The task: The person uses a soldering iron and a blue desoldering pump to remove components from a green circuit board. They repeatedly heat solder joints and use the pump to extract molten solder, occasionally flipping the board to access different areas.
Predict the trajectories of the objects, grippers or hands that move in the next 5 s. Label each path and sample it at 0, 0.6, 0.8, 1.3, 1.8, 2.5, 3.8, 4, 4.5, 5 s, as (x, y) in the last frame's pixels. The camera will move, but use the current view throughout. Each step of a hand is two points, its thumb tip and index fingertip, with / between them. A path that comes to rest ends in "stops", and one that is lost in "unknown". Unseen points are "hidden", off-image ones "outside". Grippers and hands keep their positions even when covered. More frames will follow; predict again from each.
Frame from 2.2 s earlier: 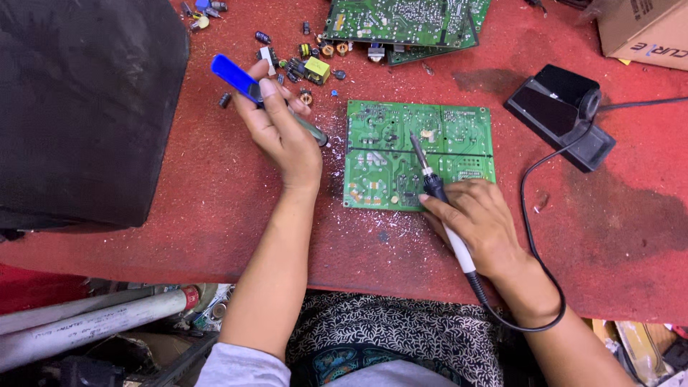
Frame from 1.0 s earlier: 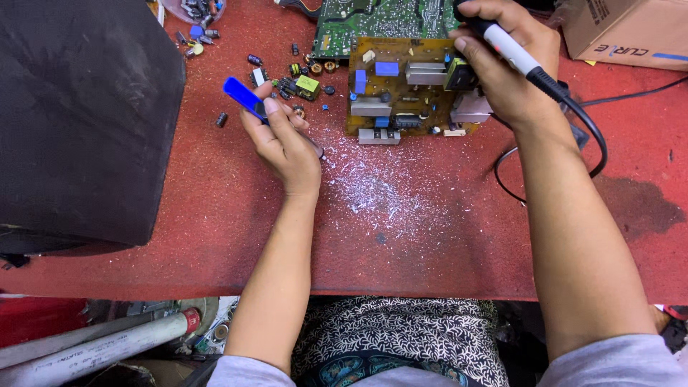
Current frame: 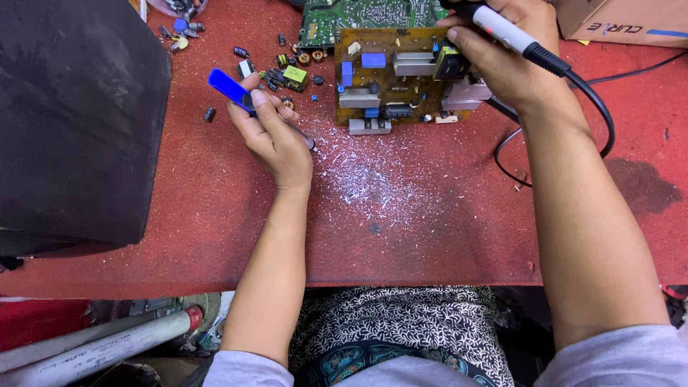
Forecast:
green circuit board with brown component side: (403, 75) (387, 95) (394, 125) (389, 143) (392, 149) (391, 150) (391, 158) stops
white and black soldering iron: (489, 20) (460, 94) (446, 180) (477, 139) (474, 157) (475, 128) (480, 103) (477, 104) (471, 106) (471, 106)
blue desoldering pump: (261, 108) (246, 111) (231, 113) (265, 107) (271, 108) (305, 69) (292, 72) (295, 71) (299, 72) (300, 70)
left hand: (254, 98)/(255, 81) (237, 101)/(235, 82) (223, 104)/(216, 82) (261, 100)/(256, 78) (272, 100)/(274, 82) (316, 65)/(314, 69) (270, 55)/(284, 37) (272, 58)/(287, 40) (277, 60)/(292, 41) (280, 61)/(296, 41)
right hand: (451, 34)/(446, 21) (436, 75)/(426, 68) (444, 165)/(430, 149) (445, 145)/(477, 106) (446, 160)/(474, 124) (452, 129)/(474, 96) (448, 91)/(456, 98) (442, 93)/(449, 100) (436, 96)/(444, 102) (435, 97)/(443, 103)

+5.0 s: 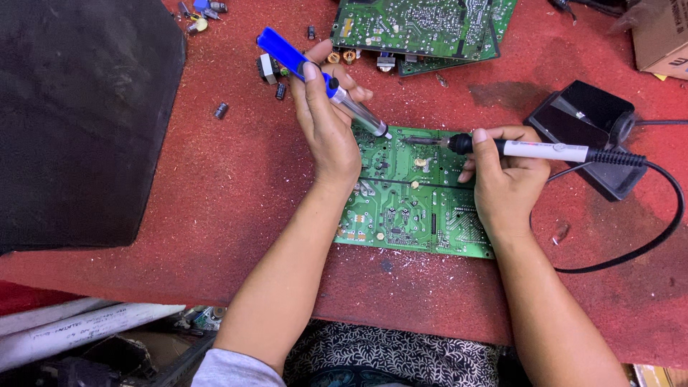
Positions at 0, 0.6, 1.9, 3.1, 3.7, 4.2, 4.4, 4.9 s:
white and black soldering iron: (522, 148) (502, 172) (519, 145) (523, 144) (537, 145) (518, 155) stops
left hand: (305, 73)/(327, 48) (323, 77)/(341, 52) (323, 75)/(340, 53) (319, 73)/(337, 52) (300, 73)/(316, 48) (293, 72)/(312, 45) (296, 72)/(317, 46) (306, 73)/(326, 50)
right hand: (480, 130)/(488, 138) (458, 151)/(467, 151) (461, 138)/(467, 133) (466, 138)/(477, 135) (492, 130)/(497, 133) (466, 141)/(474, 140) stops

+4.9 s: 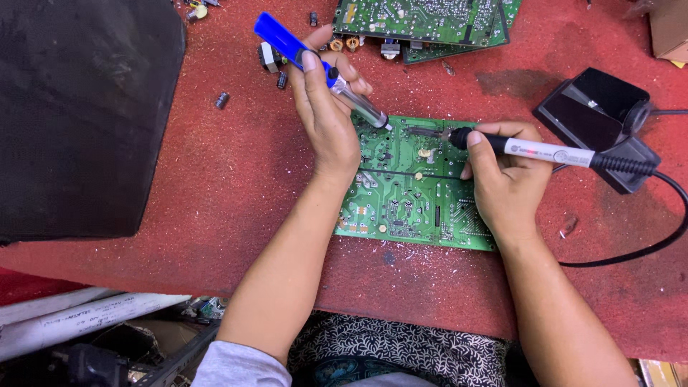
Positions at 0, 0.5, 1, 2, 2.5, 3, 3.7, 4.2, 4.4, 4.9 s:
white and black soldering iron: (527, 148) (519, 156) (495, 183) (481, 197) (478, 198) (488, 190) (488, 192) (488, 191) (487, 190) (499, 182)
blue desoldering pump: (326, 74) (326, 73) (334, 75) (337, 74) (338, 75) (340, 76) (340, 77) (340, 77) (339, 76) (333, 52)
left hand: (305, 60)/(326, 36) (309, 61)/(329, 36) (324, 66)/(341, 38) (331, 66)/(345, 38) (333, 67)/(347, 40) (335, 67)/(349, 40) (334, 68)/(349, 40) (335, 68)/(349, 40) (335, 67)/(349, 40) (318, 36)/(340, 12)
right hand: (472, 131)/(482, 132) (468, 138)/(476, 137) (446, 159)/(463, 150) (435, 169)/(453, 165) (433, 170)/(446, 166) (442, 163)/(456, 157) (441, 165)/(456, 159) (441, 164)/(457, 158) (443, 163)/(457, 157) (453, 157)/(465, 153)

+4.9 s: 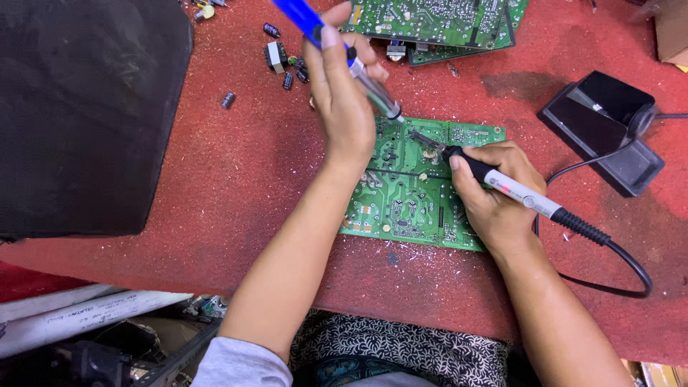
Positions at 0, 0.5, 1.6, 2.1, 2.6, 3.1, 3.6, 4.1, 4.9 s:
white and black soldering iron: (502, 183) (506, 183) (532, 179) (538, 176) (527, 174) (526, 174) (526, 175) (522, 174) (518, 173)
blue desoldering pump: (340, 53) (357, 56) (383, 46) (378, 44) (301, 35) (314, 33) (287, 47) (362, 45) (364, 49)
left hand: (325, 37)/(347, 14) (340, 40)/(364, 17) (409, 49)/(405, 20) (405, 54)/(399, 14) (276, 13)/(331, 24) (317, 33)/(324, 18) (279, 44)/(275, 16) (360, 41)/(365, 19) (366, 49)/(378, 29)
right hand: (457, 158)/(469, 153) (459, 157)/(471, 151) (485, 149)/(495, 148) (488, 146)/(503, 148) (477, 146)/(489, 146) (476, 148)/(489, 146) (475, 147)/(488, 149) (474, 146)/(484, 147) (468, 148)/(480, 147)

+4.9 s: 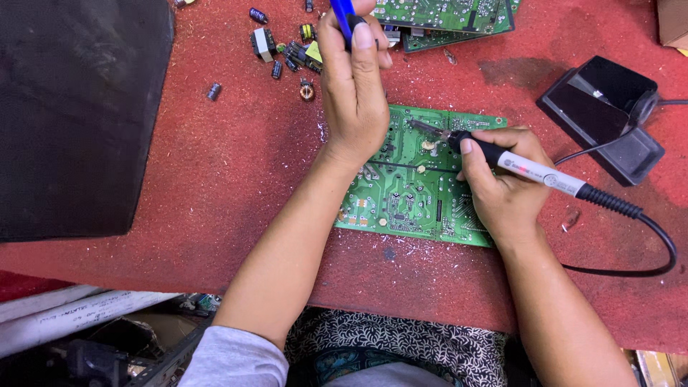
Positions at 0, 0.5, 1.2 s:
white and black soldering iron: (518, 164) (506, 174) (506, 177)
left hand: (357, 35)/(370, 12) (354, 36)/(366, 26) (340, 32)/(354, 6)
right hand: (466, 139)/(479, 137) (456, 152)/(466, 142) (456, 152)/(469, 145)

